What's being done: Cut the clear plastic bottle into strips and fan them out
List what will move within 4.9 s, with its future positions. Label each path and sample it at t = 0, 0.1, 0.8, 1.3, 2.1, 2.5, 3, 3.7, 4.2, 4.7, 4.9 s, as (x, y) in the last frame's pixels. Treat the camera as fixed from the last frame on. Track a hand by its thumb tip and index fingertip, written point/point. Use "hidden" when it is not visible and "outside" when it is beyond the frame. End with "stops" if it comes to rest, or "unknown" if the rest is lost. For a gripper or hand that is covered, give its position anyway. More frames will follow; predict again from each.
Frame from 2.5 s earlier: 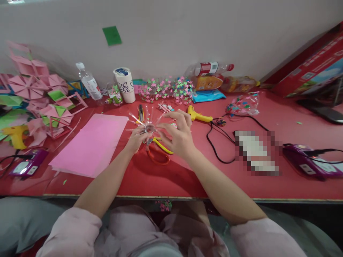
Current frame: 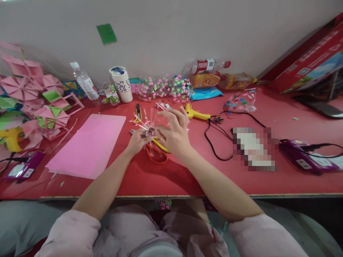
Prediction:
left hand: (154, 137)/(153, 132) (155, 138)/(155, 132) (150, 135)/(152, 128) (150, 134)/(151, 127) (148, 135)/(150, 128) (148, 135)/(150, 127) (150, 136)/(151, 130) stops
right hand: (157, 128)/(156, 133) (158, 128)/(156, 132) (159, 129)/(157, 122) (161, 128)/(156, 124) (156, 135)/(152, 136) (157, 129)/(155, 129) (153, 133)/(153, 134) (154, 131)/(153, 131) (159, 128)/(153, 123) (158, 129)/(155, 128) (158, 129)/(154, 128)

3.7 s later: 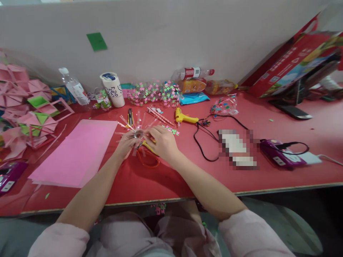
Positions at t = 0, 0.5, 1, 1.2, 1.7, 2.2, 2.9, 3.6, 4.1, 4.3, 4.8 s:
left hand: (141, 140)/(143, 132) (141, 140)/(144, 132) (142, 140)/(144, 132) (141, 140)/(144, 132) (142, 140)/(144, 132) (140, 139)/(142, 131) (140, 140)/(142, 131) (140, 139)/(138, 130) (139, 135)/(138, 126) (140, 133)/(136, 125) (142, 134)/(141, 128)
right hand: (144, 135)/(144, 135) (149, 132)/(143, 127) (148, 133)/(145, 132) (148, 133)/(144, 132) (147, 133)/(144, 135) (149, 133)/(146, 132) (155, 129)/(149, 128) (157, 126)/(151, 124) (145, 134)/(141, 130) (140, 141)/(137, 134) (154, 126)/(149, 125)

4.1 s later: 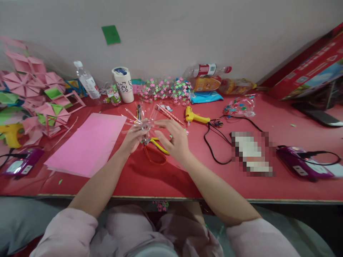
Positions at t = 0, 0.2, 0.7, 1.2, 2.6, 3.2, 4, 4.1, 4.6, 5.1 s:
clear plastic bottle cut into strips: (146, 126) (144, 125) (146, 127) (149, 130) (148, 131) (151, 134) (149, 130) stops
left hand: (148, 131)/(148, 123) (149, 130)/(145, 122) (151, 131)/(150, 125) (152, 134)/(153, 127) (150, 137)/(152, 129) (156, 140)/(157, 134) (151, 136)/(153, 128) stops
right hand: (155, 131)/(152, 127) (149, 137)/(147, 131) (165, 124)/(161, 123) (160, 128)/(157, 131) (154, 130)/(155, 132) (159, 129)/(158, 137) (160, 128)/(157, 121) (161, 128)/(157, 123) (158, 130)/(155, 124) (154, 132)/(153, 132)

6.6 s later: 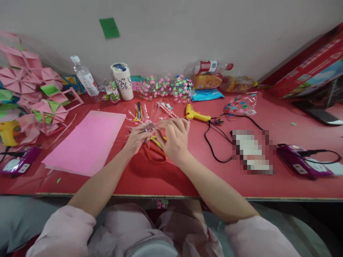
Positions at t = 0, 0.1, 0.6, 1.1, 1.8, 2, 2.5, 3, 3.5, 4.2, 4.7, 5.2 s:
right hand: (156, 128)/(155, 129) (156, 128)/(155, 130) (152, 131)/(149, 131) (150, 131)/(147, 131) (155, 130)/(149, 124) (155, 130)/(151, 129) (155, 129)/(153, 130) (156, 128)/(152, 123) (155, 129)/(151, 125) (156, 130)/(153, 128) (160, 128)/(157, 124) (156, 130)/(153, 129)

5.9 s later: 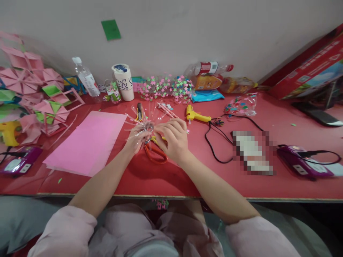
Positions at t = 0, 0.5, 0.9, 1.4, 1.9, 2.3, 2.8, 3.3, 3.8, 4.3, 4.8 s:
clear plastic bottle cut into strips: (148, 128) (148, 128) (146, 126) (146, 126) (144, 125) (141, 124) (145, 126) (149, 126) stops
left hand: (151, 133)/(152, 125) (151, 133)/(151, 124) (150, 132)/(150, 123) (150, 131)/(149, 122) (149, 129)/(147, 120) (147, 128)/(145, 120) (151, 130)/(149, 122) (154, 131)/(151, 125) stops
right hand: (155, 133)/(151, 130) (166, 129)/(157, 127) (157, 132)/(156, 134) (159, 130)/(156, 127) (165, 128)/(164, 118) (162, 128)/(160, 121) (157, 130)/(154, 125) (159, 128)/(156, 128) (157, 130)/(152, 128) (158, 129)/(154, 130) (158, 129)/(155, 127)

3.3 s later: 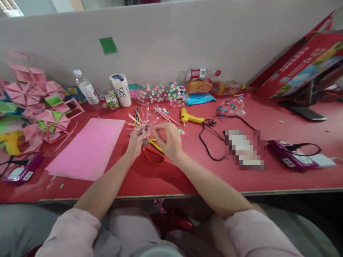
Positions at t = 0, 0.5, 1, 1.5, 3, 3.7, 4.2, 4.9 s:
right hand: (155, 131)/(152, 130) (153, 132)/(148, 131) (154, 131)/(150, 132) (154, 131)/(151, 129) (152, 130)/(153, 130) (150, 133)/(151, 139) (151, 132)/(151, 132) (155, 133)/(152, 131)

